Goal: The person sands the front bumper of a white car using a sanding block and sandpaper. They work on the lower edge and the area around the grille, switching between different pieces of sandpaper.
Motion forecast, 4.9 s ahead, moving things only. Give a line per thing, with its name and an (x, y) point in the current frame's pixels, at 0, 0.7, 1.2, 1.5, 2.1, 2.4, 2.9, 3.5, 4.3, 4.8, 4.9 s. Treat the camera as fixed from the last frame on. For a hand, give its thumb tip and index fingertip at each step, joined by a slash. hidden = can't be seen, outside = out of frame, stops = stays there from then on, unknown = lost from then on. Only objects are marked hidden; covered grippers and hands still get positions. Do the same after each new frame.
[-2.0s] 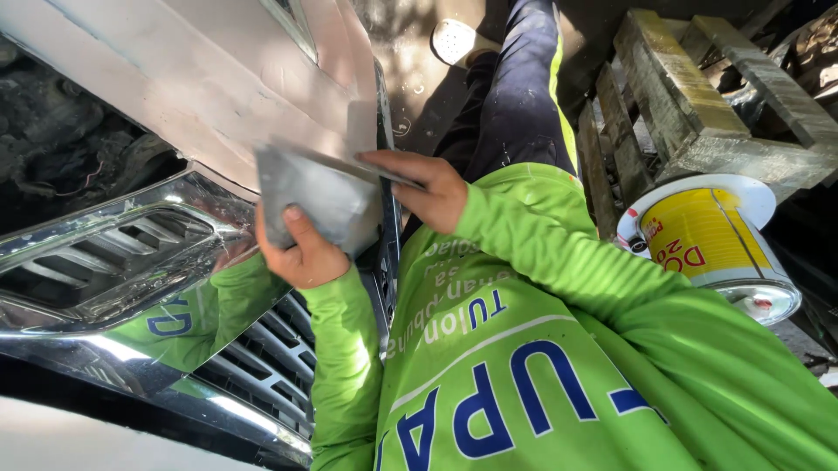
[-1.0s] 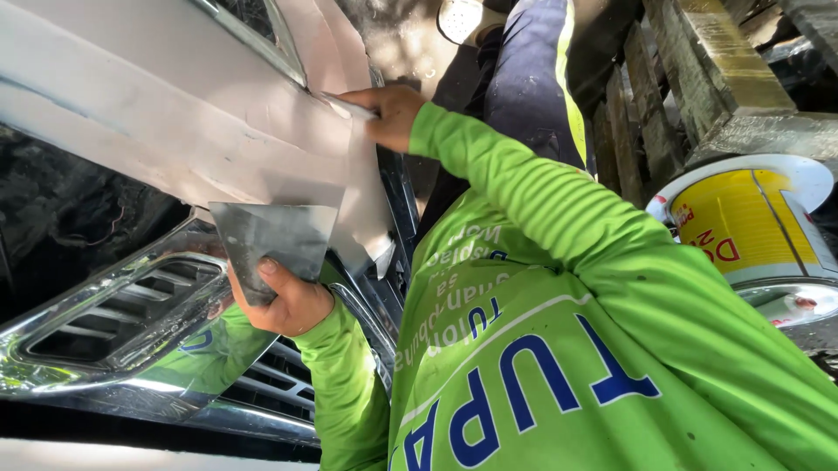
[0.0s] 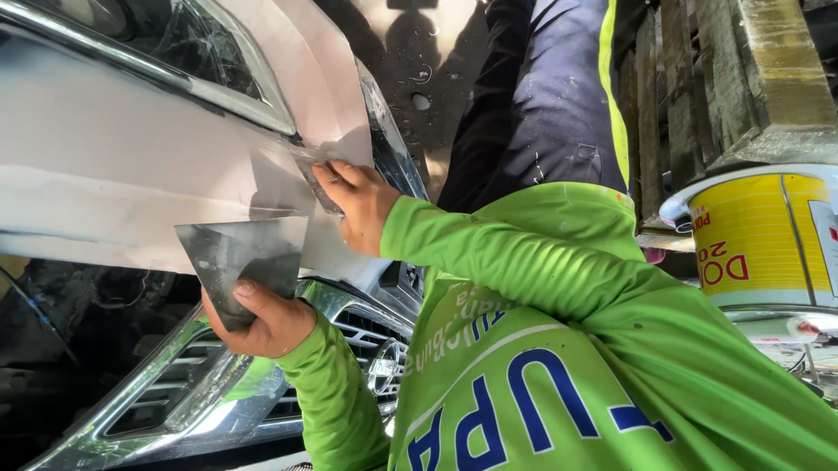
wide metal putty scraper: (245, 262) (226, 254) (250, 267) (257, 275) (274, 310) (278, 328) (289, 334) (329, 314) (291, 354) stops
small metal putty scraper: (319, 182) (344, 143) (356, 128) (369, 86) (337, 139) (341, 155) (338, 254) (332, 309) (326, 138) (317, 108) (309, 104)
left hand: (239, 288)/(211, 273) (224, 281)/(194, 272) (247, 294)/(229, 276) (255, 303)/(232, 283) (272, 335)/(252, 315) (276, 348)/(262, 325) (286, 352)/(266, 330) (312, 331)/(292, 309) (285, 374)/(265, 351) (283, 374)/(269, 345) (283, 375)/(272, 344)
right hand: (348, 223)/(319, 170) (379, 163)/(332, 130) (391, 154)/(338, 133) (396, 122)/(354, 110) (366, 150)/(333, 131) (363, 170)/(332, 145) (366, 263)/(324, 247) (401, 313)/(337, 336) (339, 159)/(316, 124) (341, 125)/(328, 90) (330, 117)/(308, 90)

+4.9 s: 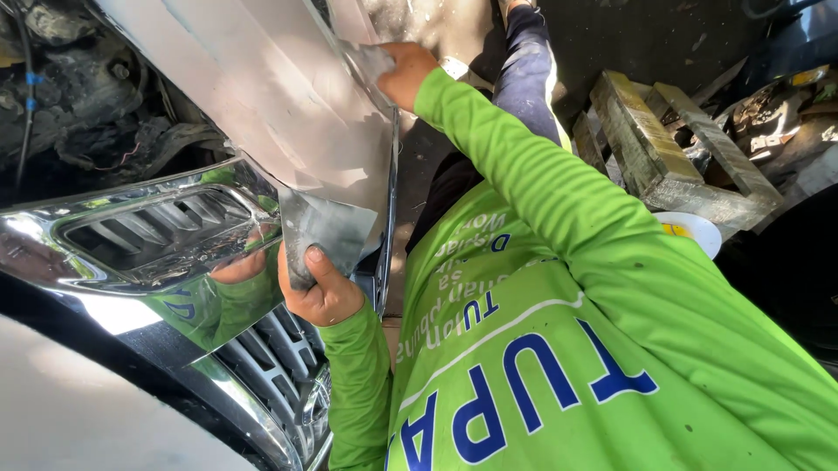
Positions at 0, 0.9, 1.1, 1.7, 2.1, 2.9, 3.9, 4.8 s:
wide metal putty scraper: (323, 232) (331, 203) (324, 202) (338, 186) (324, 208) (306, 255) (308, 255) (339, 226)
small metal putty scraper: (371, 63) (363, 47) (351, 66) (386, 157) (378, 204) (354, 90) (320, 123) (388, 208)
left hand: (310, 250)/(297, 225) (316, 219)/(305, 201) (312, 218)/(300, 200) (305, 197)/(303, 171) (306, 227)/(279, 211) (294, 278)/(277, 256) (300, 282)/(280, 263) (306, 243)/(293, 212)
right hand: (387, 76)/(372, 55) (381, 62)/(360, 29) (369, 89)/(341, 55) (424, 174)/(380, 157) (440, 203)/(373, 208) (363, 110)/(343, 69) (343, 153)/(315, 106) (444, 227)/(388, 216)

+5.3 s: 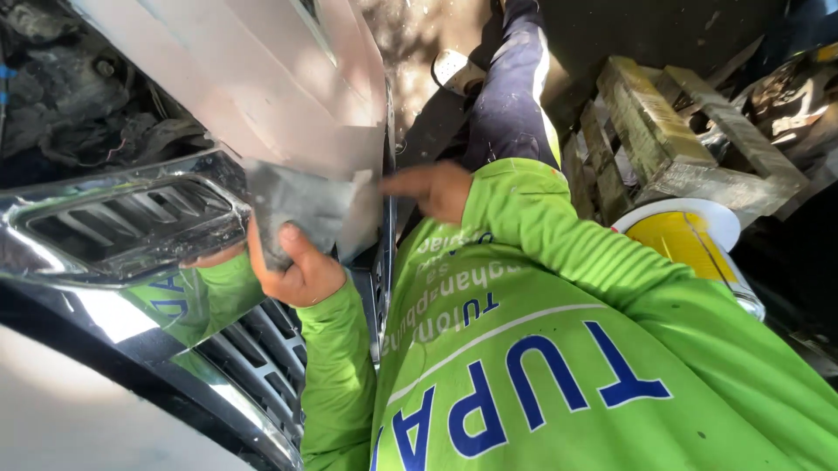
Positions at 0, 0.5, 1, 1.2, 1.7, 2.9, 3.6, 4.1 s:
wide metal putty scraper: (301, 209) (325, 212) (328, 204) (329, 200) (328, 199) (324, 196) (332, 208) (333, 211)
small metal putty scraper: (368, 194) (361, 67) (361, 71) (358, 80) (359, 90) (352, 169) (393, 113) (398, 175)
left hand: (289, 226)/(261, 207) (314, 228)/(291, 213) (318, 217)/(300, 202) (319, 214)/(302, 196) (317, 215)/(298, 196) (301, 212)/(283, 191) (316, 222)/(300, 201) (323, 225)/(299, 211)
right hand: (430, 202)/(389, 183) (384, 81)/(368, 59) (379, 83)/(355, 72) (377, 91)/(351, 81) (373, 110)/(346, 89) (404, 189)/(363, 155) (404, 134)/(383, 102) (413, 193)/(381, 169)

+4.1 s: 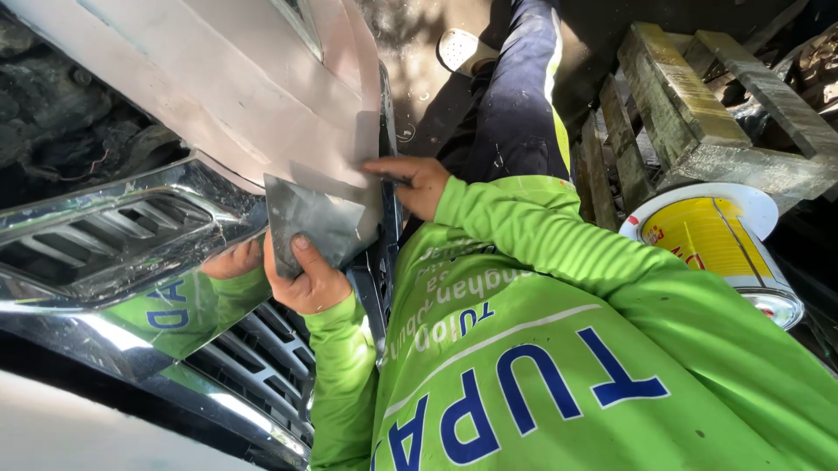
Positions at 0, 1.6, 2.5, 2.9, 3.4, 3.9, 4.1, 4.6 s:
wide metal putty scraper: (310, 222) (326, 315) (339, 286) (324, 300) (289, 316) (307, 315) (313, 320) (324, 319)
small metal putty scraper: (386, 177) hidden (359, 223) (384, 293) (403, 207) (363, 183) (391, 184) (367, 176)
left hand: (298, 238)/(275, 223) (321, 333)/(307, 314) (316, 301)/(304, 279) (314, 313)/(299, 290) (287, 340)/(264, 324) (300, 335)/(285, 317) (304, 338)/(292, 320) (316, 336)/(305, 318)

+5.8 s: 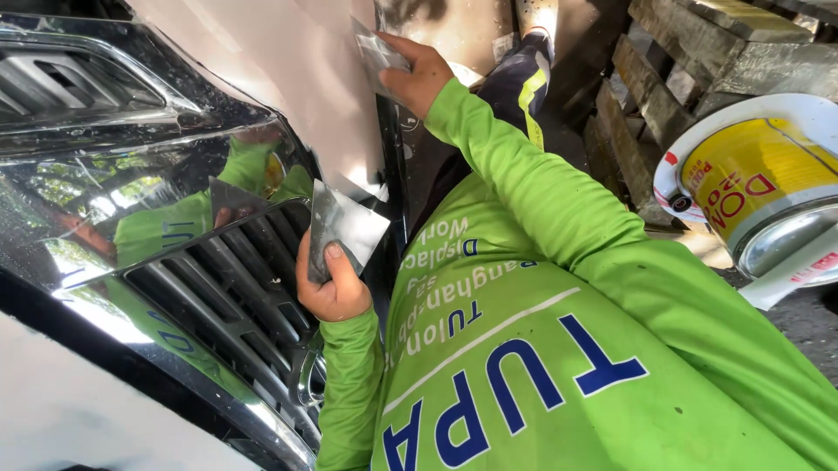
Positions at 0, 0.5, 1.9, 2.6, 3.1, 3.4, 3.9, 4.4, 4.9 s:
wide metal putty scraper: (344, 226) (349, 231) (332, 197) (304, 203) (307, 224) (317, 222) (320, 200) (339, 156) (319, 124)
small metal putty scraper: (380, 55) (351, 89) (380, 132) (373, 194) (348, 59) (352, 106) (368, 110) (413, 117) (418, 34)
left hand: (333, 246)/(320, 224) (339, 252)/(326, 230) (324, 214)/(304, 192) (300, 220)/(273, 196) (297, 244)/(272, 222) (304, 244)/(282, 223) (310, 216)/(286, 192) (316, 168)/(297, 140) (306, 140)/(274, 116)
right hand: (385, 80)/(373, 36) (370, 119)/(348, 63) (410, 152)/(362, 113) (437, 199)/(377, 196) (384, 82)/(331, 39) (367, 130)/(333, 83) (377, 126)/(349, 99) (428, 155)/(386, 125) (428, 68)/(410, 27)

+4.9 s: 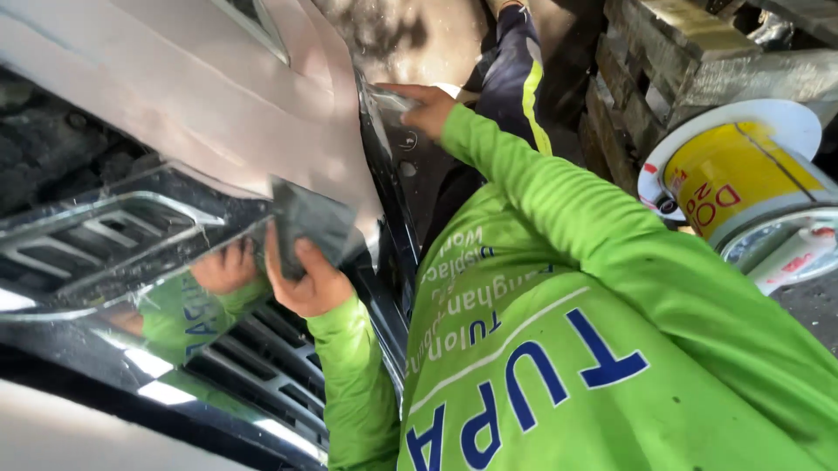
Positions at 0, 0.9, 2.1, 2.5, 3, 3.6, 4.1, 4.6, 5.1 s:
wide metal putty scraper: (310, 224) (358, 216) (298, 288) (269, 342) (272, 346) outside outside (372, 457) (379, 438)
small metal putty scraper: (392, 101) (355, 78) (340, 285) (254, 320) (280, 394) (337, 445) outside outside outside
left hand: (302, 241)/(274, 225) (350, 229)/(331, 212) (291, 304)/(268, 288) (283, 355)/(249, 346) (284, 363)/(259, 351) outside outside (345, 469)/(329, 446) (331, 453)/(332, 419)
right hand: (405, 128)/(384, 96) (374, 100)/(353, 72) (362, 273)/(295, 293) (314, 305)/(242, 339) (328, 380)/(262, 412) (374, 440)/(336, 448) outside outside outside

